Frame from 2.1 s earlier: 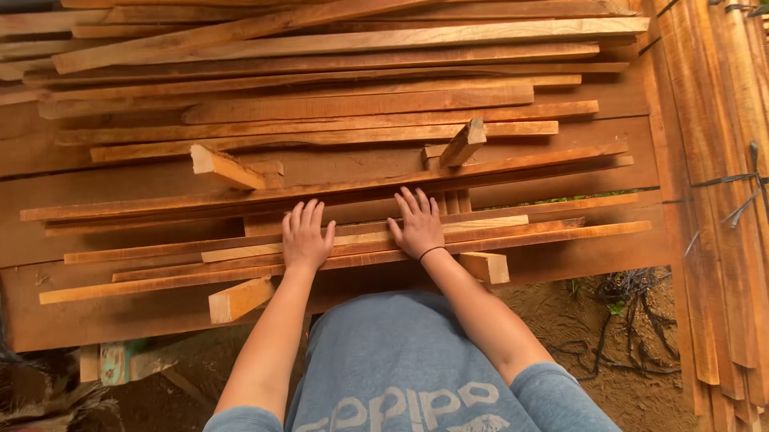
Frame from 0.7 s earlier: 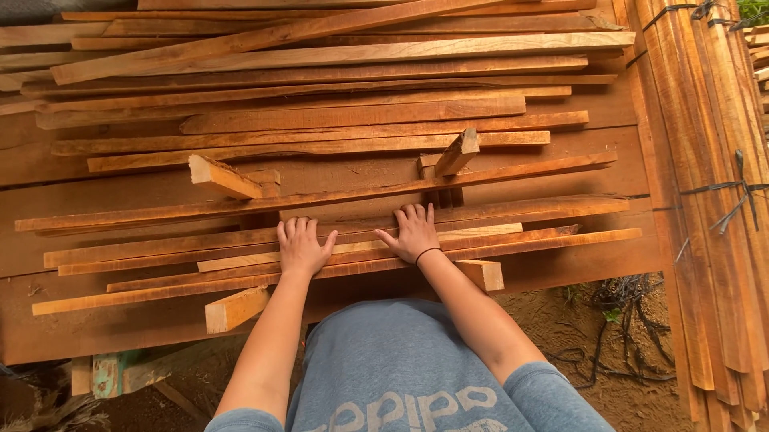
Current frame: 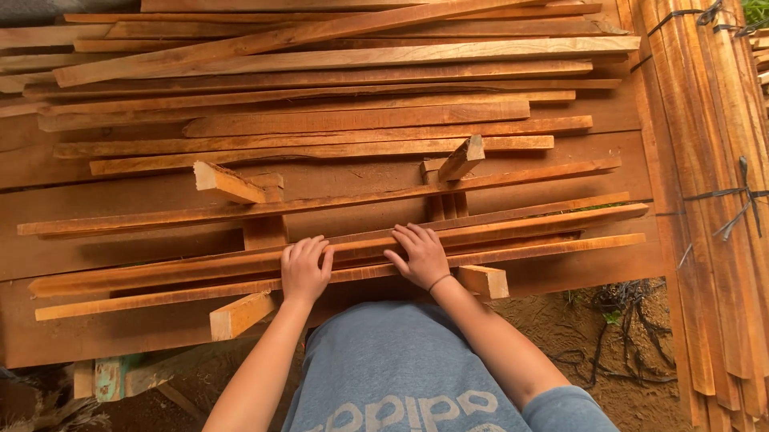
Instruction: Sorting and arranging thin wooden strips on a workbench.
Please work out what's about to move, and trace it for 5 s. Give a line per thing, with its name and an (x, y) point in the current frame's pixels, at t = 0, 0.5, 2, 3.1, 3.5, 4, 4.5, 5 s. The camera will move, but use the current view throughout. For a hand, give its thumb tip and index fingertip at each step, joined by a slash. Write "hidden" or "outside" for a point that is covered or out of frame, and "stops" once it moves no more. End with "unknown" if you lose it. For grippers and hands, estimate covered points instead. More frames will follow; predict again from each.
long golden-brown wooden strip: hidden hidden (325, 230) (327, 231) (326, 230) (332, 251) stops
left hand: (332, 249)/(327, 243) (330, 252)/(322, 258) (329, 229)/(318, 225) (328, 229)/(316, 223) (326, 229)/(316, 224) (328, 251)/(327, 252) (317, 224)/(312, 238) (335, 229)/(309, 202)
right hand: (385, 253)/(392, 233) (385, 259)/(394, 246) (380, 230)/(390, 218) (380, 229)/(393, 215) (380, 229)/(396, 217) (387, 251)/(395, 245) (386, 228)/(394, 232) (372, 226)/(391, 192)

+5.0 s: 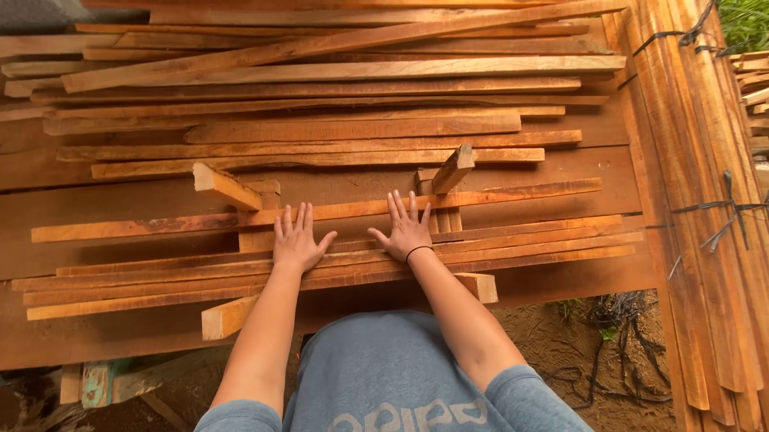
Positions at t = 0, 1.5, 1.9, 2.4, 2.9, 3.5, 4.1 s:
long orange wooden strip with dark marks: (320, 212) (328, 235) (332, 234) (349, 232) (337, 240) (330, 238) (330, 239)
left hand: (334, 233)/(309, 208) (316, 236)/(309, 226) (324, 236)/(313, 228) (320, 238)/(310, 227) (321, 237)/(314, 231) (322, 235)/(313, 234) (324, 234)/(316, 239)
right hand: (371, 230)/(390, 197) (378, 235)/(381, 220) (378, 237)/(382, 223) (372, 238)/(379, 220) (372, 237)/(380, 222) (366, 241)/(380, 227) (365, 242)/(381, 230)

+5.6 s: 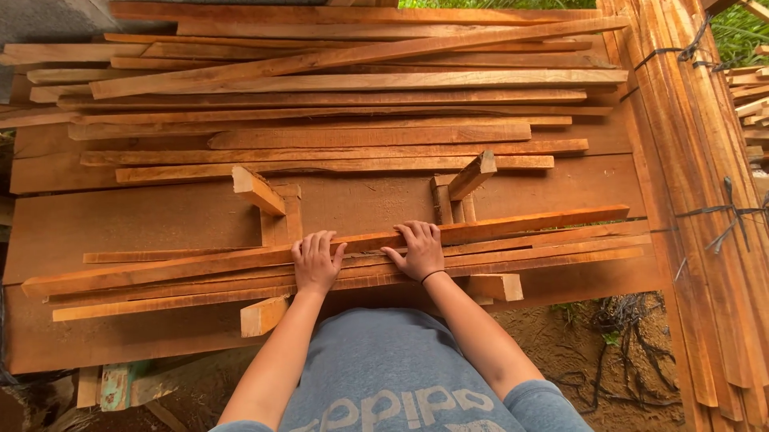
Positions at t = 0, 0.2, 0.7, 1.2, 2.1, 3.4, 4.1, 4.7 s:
long orange wooden strip with dark marks: (334, 246) (336, 245) (339, 240) (339, 247) (339, 222) (340, 244) stops
left hand: (347, 244)/(334, 234) (348, 248)/(339, 236) (346, 226)/(334, 245) (346, 244)/(335, 247) (339, 249)/(333, 257) (350, 243)/(332, 240) (343, 245)/(334, 241) (344, 245)/(337, 235)
right hand: (383, 250)/(396, 227) (390, 249)/(397, 230) (376, 242)/(394, 238) (375, 249)/(392, 240) (376, 245)/(390, 248) (389, 231)/(405, 232) (388, 246)/(397, 235) (383, 247)/(393, 230)

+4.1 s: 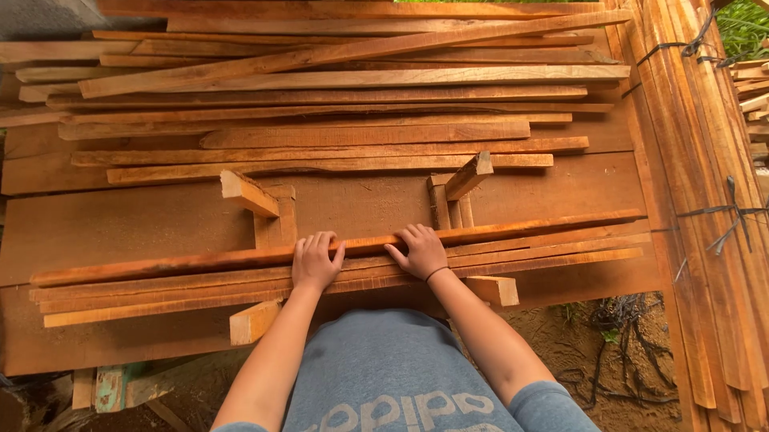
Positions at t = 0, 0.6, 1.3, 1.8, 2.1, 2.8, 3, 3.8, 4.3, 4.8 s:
long reddish-brown wooden strip: (346, 276) (346, 276) (346, 276) (346, 276) (346, 276) (332, 263) hidden hidden hidden hidden
wooden strip with tapered, chipped end: hidden hidden hidden hidden hidden (338, 283) (330, 231) (332, 224) (339, 219) (361, 233)
long saw-marked orange wooden strip: (344, 287) (344, 287) (344, 287) (344, 287) (344, 287) (331, 275) (328, 212) (330, 209) (341, 204) (348, 208)
long golden-brown wooden strip: (341, 265) (341, 265) (341, 265) (341, 265) (341, 265) (329, 252) hidden hidden hidden hidden
left hand: (343, 244)/(333, 241) (344, 244)/(336, 234) (347, 245)/(339, 237) (348, 254)/(342, 241) (346, 299)/(353, 313) (317, 281)/(331, 270) (317, 265)/(332, 255) (324, 235)/(341, 231) (353, 249)/(338, 224) (351, 248)/(337, 230)
right hand: (387, 246)/(397, 234) (383, 247)/(392, 230) (388, 246)/(399, 229) (387, 249)/(396, 235) (378, 253)/(394, 232) (397, 280)/(382, 225) (386, 239)/(390, 200) (395, 236)/(393, 193) (390, 255)/(394, 215) (385, 260)/(396, 224)

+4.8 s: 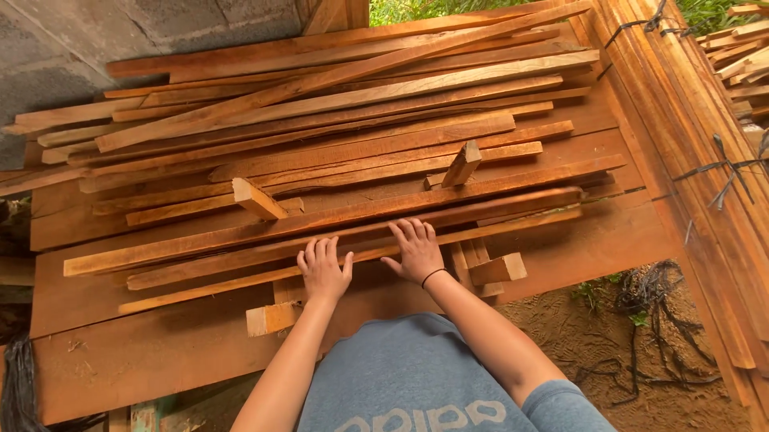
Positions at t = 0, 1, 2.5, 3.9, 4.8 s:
thin orange wooden strip: (353, 258) (352, 285) stops
long saw-marked orange wooden strip: (346, 215) (346, 215) (342, 223) (349, 288) (356, 268)
left hand: (351, 254)/(336, 239) (344, 296)/(337, 283) (348, 234)/(339, 217) (351, 302)/(351, 283) (359, 272)/(346, 264)
right hand: (385, 261)/(391, 225) (411, 284)/(413, 268) (395, 221)/(396, 203) (414, 290)/(408, 271) (398, 266)/(404, 252)

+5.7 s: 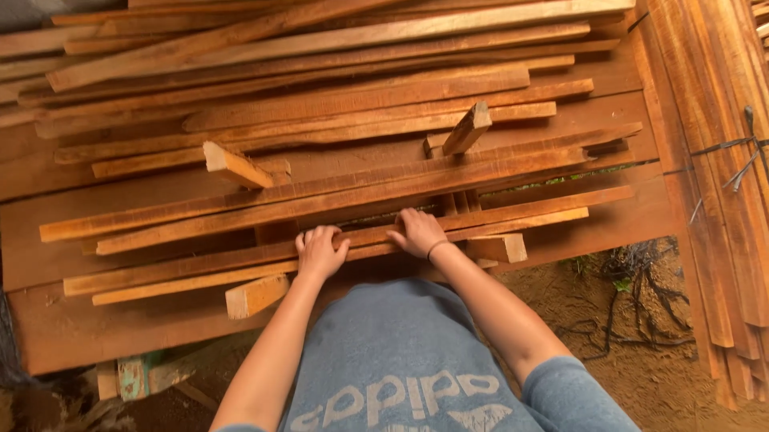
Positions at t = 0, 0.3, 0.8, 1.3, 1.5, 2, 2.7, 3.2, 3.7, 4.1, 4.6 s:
wooden strip with tapered, chipped end: (344, 199) (344, 199) (344, 199) (343, 203) (347, 207) (349, 235) (351, 252) (349, 248) (351, 257) stops
left hand: (347, 242)/(337, 232) (346, 240)/(337, 227) (345, 262)/(337, 238) (336, 228)/(325, 203) (332, 222)/(327, 199) (331, 252)/(330, 233) (336, 268)/(337, 252) (340, 268)/(336, 244) (339, 273)/(341, 255) (341, 271)/(341, 256) (338, 232)/(328, 244)
right hand: (390, 233)/(400, 222) (389, 235)/(395, 219) (397, 254)/(396, 227) (399, 214)/(399, 186) (401, 209)/(405, 192) (411, 233)/(410, 209) (414, 255)/(409, 240) (416, 255)/(410, 233) (413, 260)/(408, 243) (408, 262)/(404, 245) (396, 222)/(408, 221)

